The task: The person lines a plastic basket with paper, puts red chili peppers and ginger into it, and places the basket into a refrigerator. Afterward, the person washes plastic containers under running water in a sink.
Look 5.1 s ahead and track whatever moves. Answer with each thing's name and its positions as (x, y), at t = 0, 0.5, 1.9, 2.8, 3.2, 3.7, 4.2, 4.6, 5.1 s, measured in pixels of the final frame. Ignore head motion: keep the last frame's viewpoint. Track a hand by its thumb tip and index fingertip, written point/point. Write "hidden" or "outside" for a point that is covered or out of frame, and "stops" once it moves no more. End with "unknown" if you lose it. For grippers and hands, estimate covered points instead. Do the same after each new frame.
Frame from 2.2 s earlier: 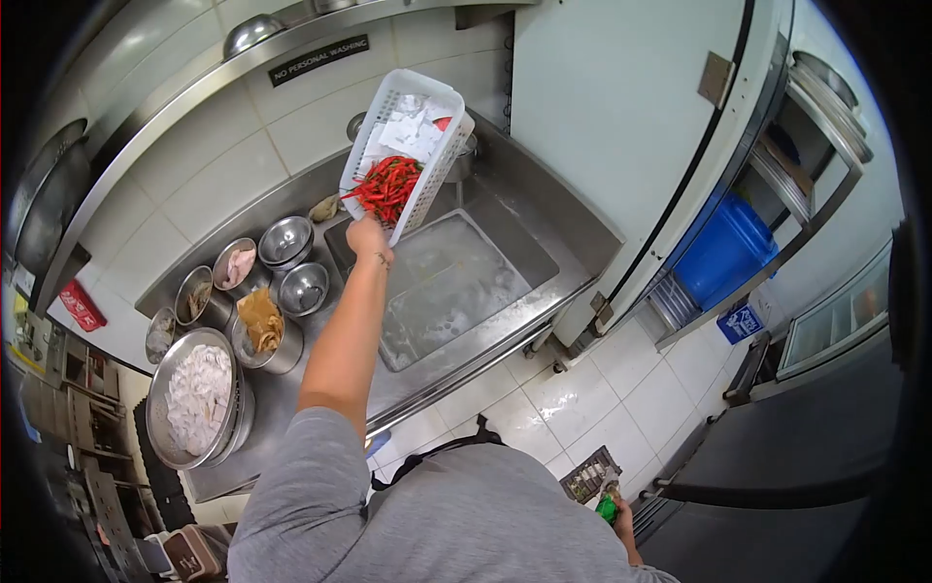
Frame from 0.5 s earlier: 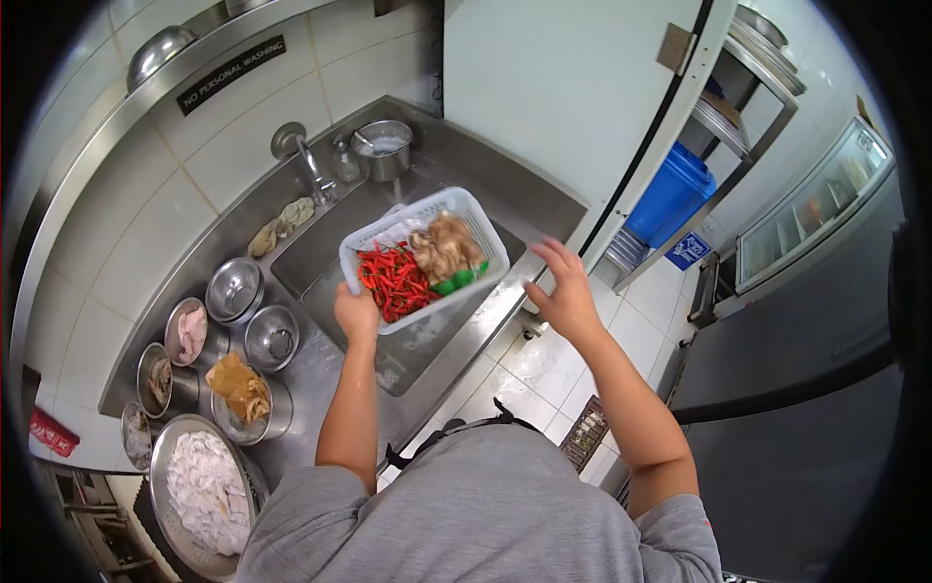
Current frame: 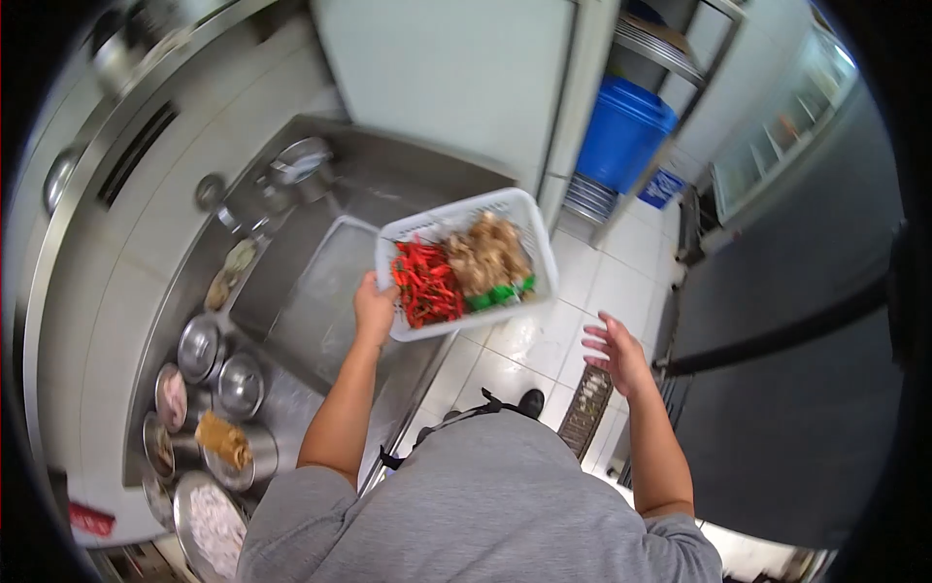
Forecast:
white plastic basket of red chilies: (465, 264) (701, 294) (733, 219) (732, 225) (728, 220) (729, 219) (733, 198) (737, 188) (796, 159)
clear and green bag of mushrooms: (491, 262) (710, 309) (733, 229) (732, 233) (732, 232) (733, 232) (733, 209) (734, 196) hidden
glass refrigerator door: (779, 131) (779, 131) (779, 131) (814, 165) (787, 170) (724, 119) (689, 136) stops
left hand: (395, 289)/(390, 276) (656, 251)/(648, 251) (817, 142)/(816, 127) (837, 175)/(836, 168) (803, 142)/(801, 143) (726, 105)/(721, 88) (711, 156)/(721, 162) (707, 143)/(722, 160) (717, 164)/(723, 174)
right hand: (611, 322)/(600, 316) (727, 336)/(724, 322) (740, 247)/(739, 244) (740, 253)/(740, 248) (745, 255)/(742, 250) (741, 254)/(741, 250) (744, 233)/(774, 237) (744, 217)/(745, 206) (804, 187)/(804, 162)

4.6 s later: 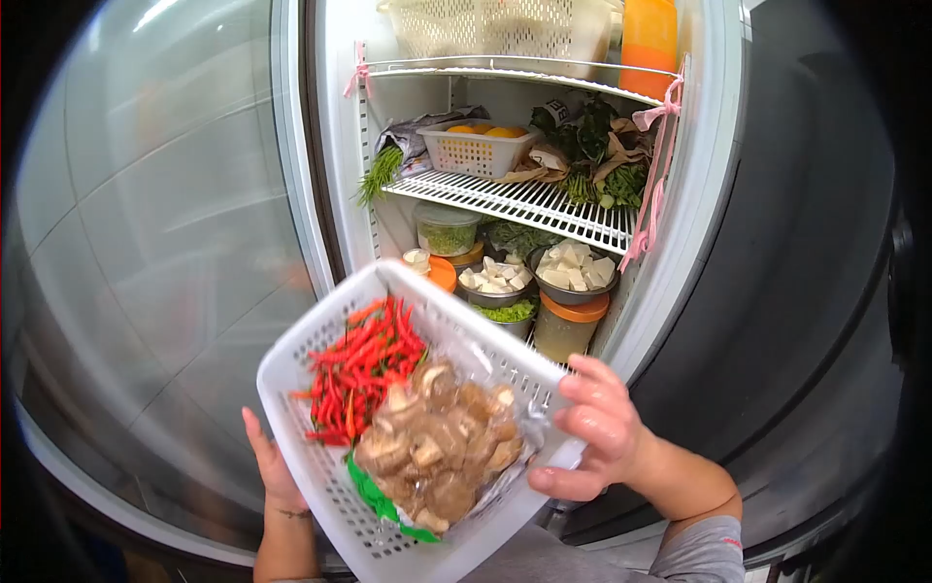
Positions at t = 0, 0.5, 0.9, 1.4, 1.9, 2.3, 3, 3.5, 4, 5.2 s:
white plastic basket of red chilies: (415, 423) (444, 126) (470, 108) hidden hidden hidden (513, 131) hidden hidden hidden
glass refrigerator door: (160, 277) (160, 277) (160, 277) (160, 277) (160, 277) (160, 277) (245, 403) (429, 296) (422, 275) (422, 275)
left hand: (250, 406)/(315, 377) (313, 417)/(349, 398) (346, 432)/(374, 420) (372, 430)/(389, 420) (397, 436)/(410, 428) (405, 476)/(406, 465) (158, 502)/(150, 490) outside outside unknown
right hand: (523, 459)/(515, 476) (518, 160)/(474, 98) (514, 124)/(498, 78) (484, 439)/(469, 427) (605, 573)/(606, 578) (552, 527)/(552, 516) (470, 493)/(450, 480) outside outside (81, 477)/(52, 454)

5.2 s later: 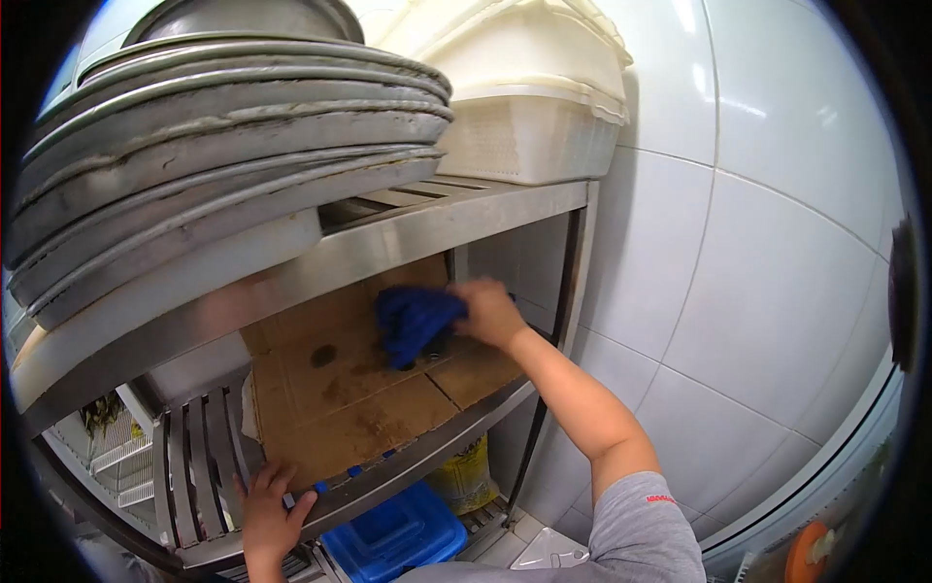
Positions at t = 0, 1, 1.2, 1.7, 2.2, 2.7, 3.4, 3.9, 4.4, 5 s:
dark blue cloth: (418, 321) (380, 392) stops
stained cardboard sheet: (371, 382) (364, 395) (367, 400) (303, 346) (328, 402) stops
left hand: (310, 498)/(293, 473) (284, 490)/(265, 457) (276, 486)/(260, 457) (213, 473)/(215, 451) (215, 473)/(213, 451) (229, 472)/(221, 455) (276, 533)/(266, 518) outside unknown
right hand: (457, 336)/(451, 298) (447, 467)/(442, 415) (443, 465)/(448, 421) (448, 364)/(450, 357) (411, 562)/(397, 548) (457, 567)/(437, 555) (447, 559)/(432, 559) outside/(201, 577) (118, 543)/(94, 523) unknown

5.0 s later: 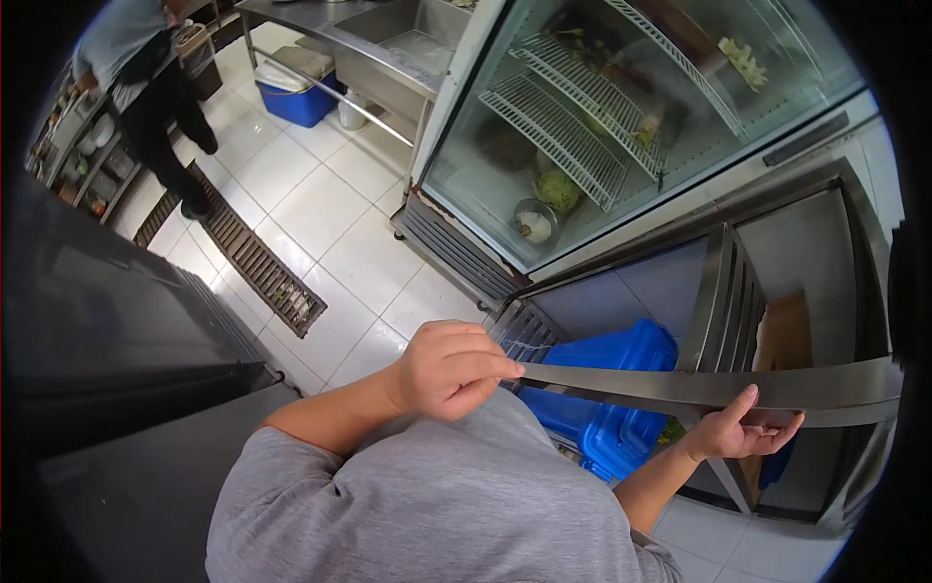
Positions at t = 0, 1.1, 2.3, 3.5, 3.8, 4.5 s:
left hand: (492, 369)/(515, 368) (441, 405)/(461, 405) (521, 357)/(542, 368) (591, 469)/(632, 429) (612, 461)/(659, 444) (623, 429)/(694, 316)
right hand: (758, 388)/(800, 414) (743, 423)/(780, 453) (287, 380)/(244, 370) unknown

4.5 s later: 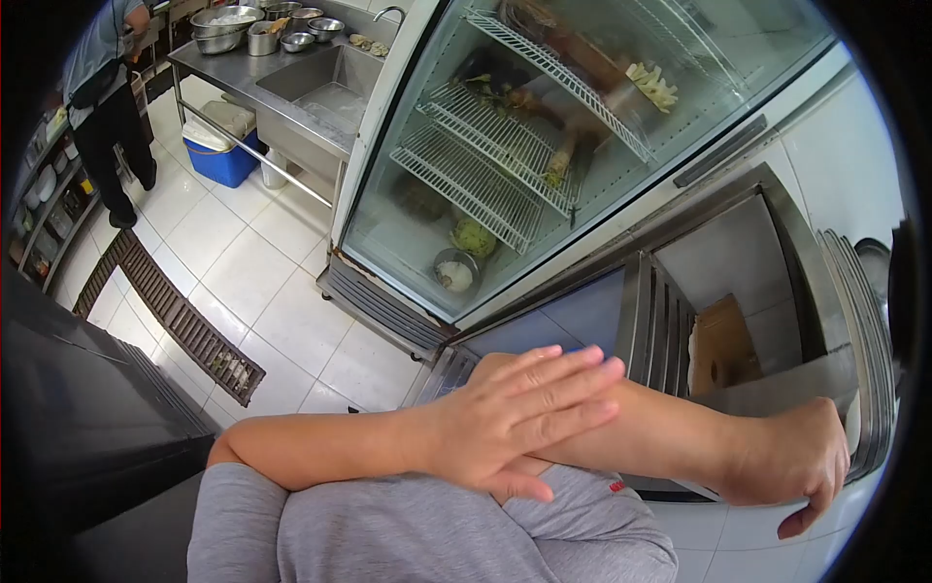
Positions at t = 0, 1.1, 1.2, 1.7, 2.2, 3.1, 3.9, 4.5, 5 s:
clear plastic container lid: hidden (327, 115) (327, 115) (327, 115) (327, 115) (359, 111) (330, 108) (369, 74) (400, 46)
blue-green scouring pad: hidden hidden hidden hidden hidden (432, 62) (378, 87) (366, 79) (362, 110)
left hand: (539, 481)/(590, 380) (198, 422)/(196, 430) (190, 394)/(191, 404) (213, 168)/(212, 168) (279, 84)/(280, 82) (342, 84)/(350, 82) (323, 79)/(328, 84) (338, 61)/(353, 58) (358, 36)/(369, 30)
right hand: (822, 490)/(812, 494) (257, 206)/(248, 194) (250, 193)/(243, 182) (297, 114)/(305, 109) (378, 72)/(387, 59) (408, 48)/(412, 48) (378, 65)/(384, 65) (371, 58)/(374, 62) (381, 85)/(375, 86)

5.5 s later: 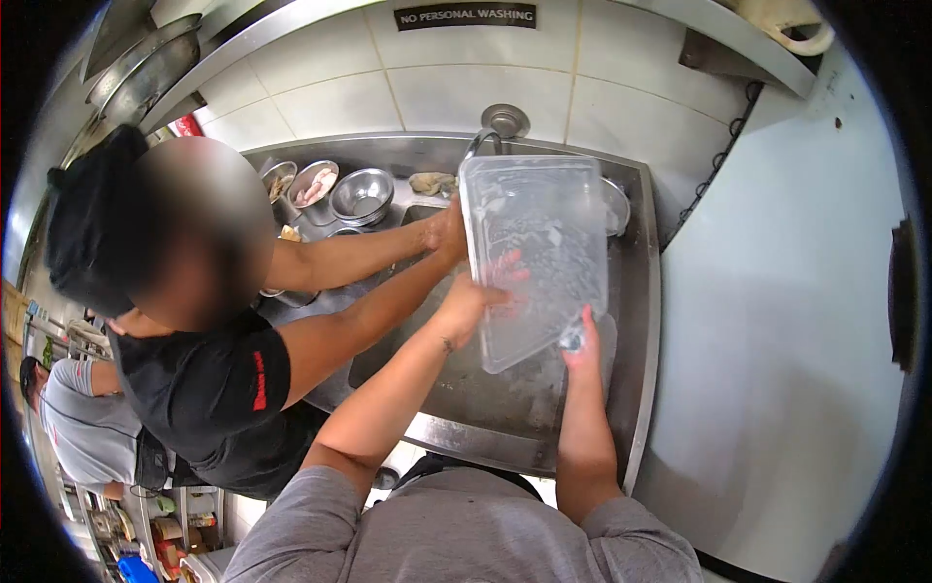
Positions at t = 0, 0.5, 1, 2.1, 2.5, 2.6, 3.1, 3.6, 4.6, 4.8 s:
clear plastic container lid: (534, 255) (530, 275) (468, 312) (483, 309) (463, 256) (457, 262) (457, 275) (481, 280) (470, 288) (443, 283)
blue-green scouring pad: (574, 337) (583, 292) (547, 314) (583, 205) stops
left hand: (509, 300)/(507, 253) (498, 370)/(518, 304) (400, 290)/(420, 308) (462, 281)/(453, 276) (480, 229)/(475, 203) (484, 237)/(476, 211) (447, 230)/(458, 232) (447, 243)/(449, 241) (442, 253)/(440, 255) (413, 269)/(417, 265)
right hand: (586, 306)/(573, 301) (575, 288)/(579, 280) (521, 325)/(522, 304) (502, 217)/(500, 206) (471, 225)/(479, 227) (476, 227)/(486, 232) (445, 238)/(450, 234) (438, 239)/(452, 225) (437, 323)/(444, 280) (446, 346)/(448, 288)

